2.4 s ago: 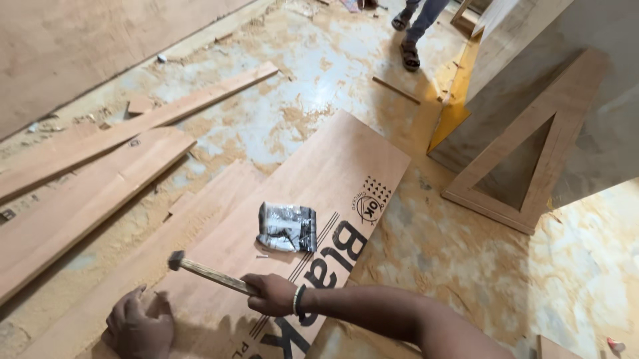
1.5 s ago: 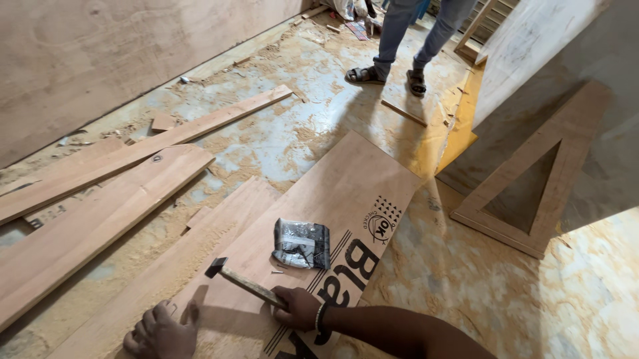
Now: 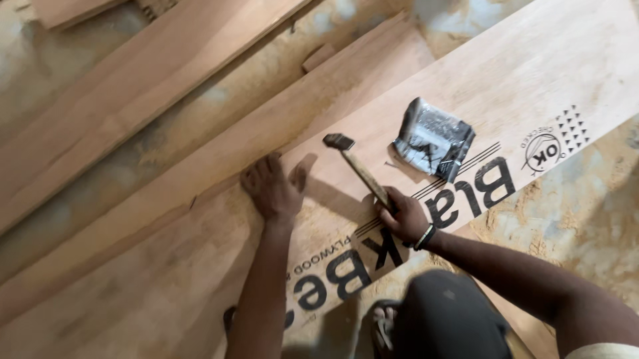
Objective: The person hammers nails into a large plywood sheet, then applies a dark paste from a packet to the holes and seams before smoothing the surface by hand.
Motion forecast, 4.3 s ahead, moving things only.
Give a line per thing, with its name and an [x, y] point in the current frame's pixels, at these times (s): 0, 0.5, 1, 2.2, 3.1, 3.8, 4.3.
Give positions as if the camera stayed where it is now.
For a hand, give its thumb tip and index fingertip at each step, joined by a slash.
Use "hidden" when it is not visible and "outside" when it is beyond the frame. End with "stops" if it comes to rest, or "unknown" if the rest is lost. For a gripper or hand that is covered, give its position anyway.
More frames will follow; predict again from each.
wooden-handled hammer: [363, 175] [395, 168] [410, 179] [345, 199] [393, 175] [360, 201] [346, 205]
left hand: [303, 165]/[272, 151] [341, 213]/[289, 185] [369, 245]/[306, 203] [361, 230]/[285, 199] stops
right hand: [381, 208]/[380, 189] [410, 206]/[410, 186] [425, 214]/[425, 197] [364, 237]/[368, 241] [380, 238]/[380, 248] [364, 229]/[365, 236] [366, 231]/[369, 237]

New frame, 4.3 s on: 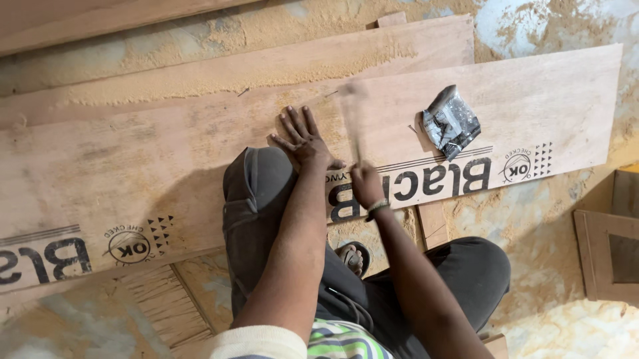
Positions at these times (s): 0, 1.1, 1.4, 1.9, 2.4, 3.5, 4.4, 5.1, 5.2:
wooden-handled hammer: [354, 128] [364, 96] [356, 113] [352, 127] [355, 135] [322, 190] stops
left hand: [341, 163]/[301, 107] [344, 162]/[302, 102] [344, 158]/[303, 101] [344, 164]/[303, 104] [340, 161]/[303, 103] [276, 172]/[276, 130] [351, 162]/[313, 93] [309, 181]/[253, 113] [312, 181]/[258, 111]
right hand: [356, 158]/[354, 165] [364, 157]/[362, 156] [361, 151]/[361, 148] [362, 159]/[363, 160] [360, 164]/[359, 166] outside outside [395, 130]/[396, 116] [386, 137]/[387, 126]

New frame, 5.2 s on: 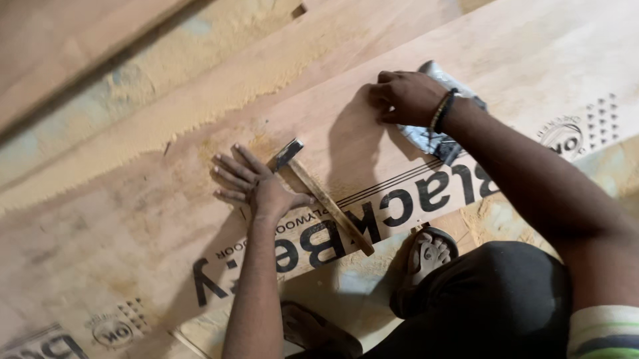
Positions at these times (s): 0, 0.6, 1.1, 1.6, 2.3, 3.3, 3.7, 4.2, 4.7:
wooden-handled hammer: [326, 199] [326, 199] [326, 199] [326, 199] [396, 137] [394, 83] [400, 80] [393, 96] [521, 100]
small metal nail: hidden hidden [371, 194] [321, 201] [300, 179] [340, 64] [340, 73] [344, 91] [344, 91]
left hand: [315, 197]/[231, 151] [294, 215]/[212, 167] [345, 197]/[326, 187] [318, 196]/[319, 190] [303, 173]/[301, 171] [344, 70]/[337, 72] [346, 76]/[339, 76] [351, 104]/[316, 83] [368, 159]/[323, 139]
right hand: [379, 119]/[378, 104] [399, 118]/[406, 114] [368, 182]/[368, 185] [354, 231]/[369, 215] [432, 190]/[436, 183] [428, 140]/[418, 106] [432, 140]/[422, 111] [426, 148]/[416, 134] [443, 130]/[436, 107]

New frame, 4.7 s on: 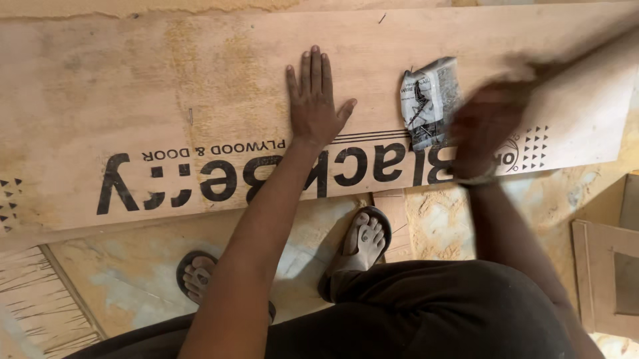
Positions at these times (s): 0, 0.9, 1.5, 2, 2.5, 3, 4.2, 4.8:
wooden-handled hammer: [564, 68] outside hidden hidden hidden [482, 29] [358, 131] [358, 131]
left hand: [356, 98]/[321, 53] [356, 92]/[319, 48] [356, 89]/[321, 42] [355, 88]/[323, 36] [354, 84]/[325, 33] [354, 90]/[330, 44] [338, 93]/[319, 57] [327, 73]/[310, 42]
right hand: [466, 79]/[472, 52] [556, 53]/[532, 53] [533, 31]/[520, 25] [601, 58]/[569, 51] [638, 51]/[613, 35] [463, 114]/[460, 106] [413, 73]/[417, 53] [439, 40]/[445, 40]

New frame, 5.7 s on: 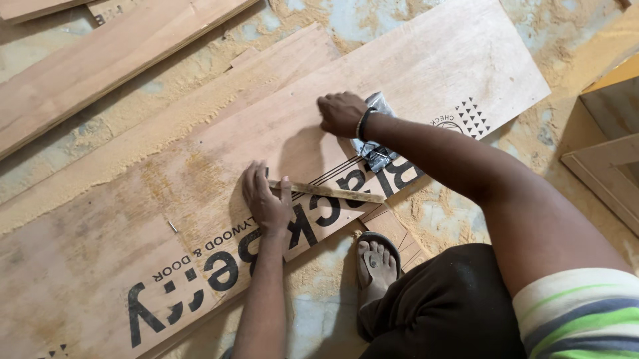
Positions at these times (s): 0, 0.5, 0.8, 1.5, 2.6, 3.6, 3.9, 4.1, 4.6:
wooden-handled hammer: [324, 191] [324, 191] [327, 176] [464, 49] [433, 73] [426, 133] [436, 124] [440, 132] [441, 126]
small metal nail: hidden [302, 180] [298, 144] [291, 77] [296, 98] [276, 115] [273, 109] [277, 106] [276, 97]
left hand: [284, 175]/[262, 162] [312, 178]/[306, 180] [271, 151]/[273, 151] [298, 55]/[296, 55] [308, 84]/[305, 83] [291, 103]/[288, 102] [293, 96]/[288, 93] [299, 83]/[300, 83] [297, 79]/[293, 82]
right hand: [324, 123]/[330, 117] [306, 171]/[314, 170] [343, 182]/[348, 175] [449, 65]/[449, 76] [425, 98]/[424, 111] [416, 153]/[418, 158] [430, 139]/[432, 150] [434, 140]/[435, 150] [435, 137]/[431, 147]

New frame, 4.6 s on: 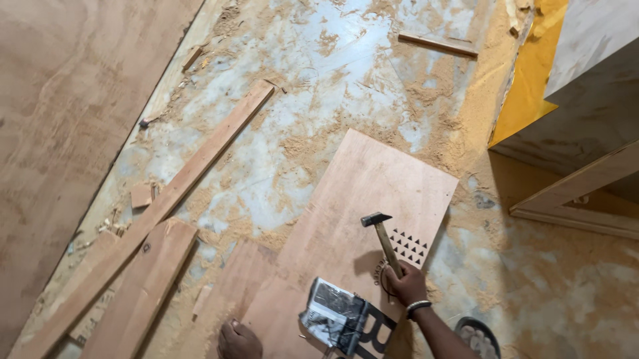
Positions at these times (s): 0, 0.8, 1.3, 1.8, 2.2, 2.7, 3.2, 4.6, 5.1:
wooden-handled hammer: [386, 246] [410, 254] [327, 246] [318, 255] [343, 259] [324, 254] [326, 254] [331, 230] [323, 247]
small metal nail: [236, 322] [315, 226] [313, 221] [318, 218] stops
left hand: [235, 322]/[234, 324] [308, 238]/[303, 236] [300, 233]/[297, 231] [304, 234]/[299, 235] [300, 267]/[289, 270] [285, 276]/[278, 284] [287, 279]/[281, 288] [289, 277]/[283, 286] [292, 281]/[285, 289]
right hand: [386, 269]/[392, 270] [410, 284]/[411, 282] [345, 282]/[340, 256] [336, 285]/[334, 265] [360, 298]/[359, 295] [348, 291]/[348, 295] [350, 282]/[349, 285] [356, 274]/[353, 273] [349, 278]/[348, 282]

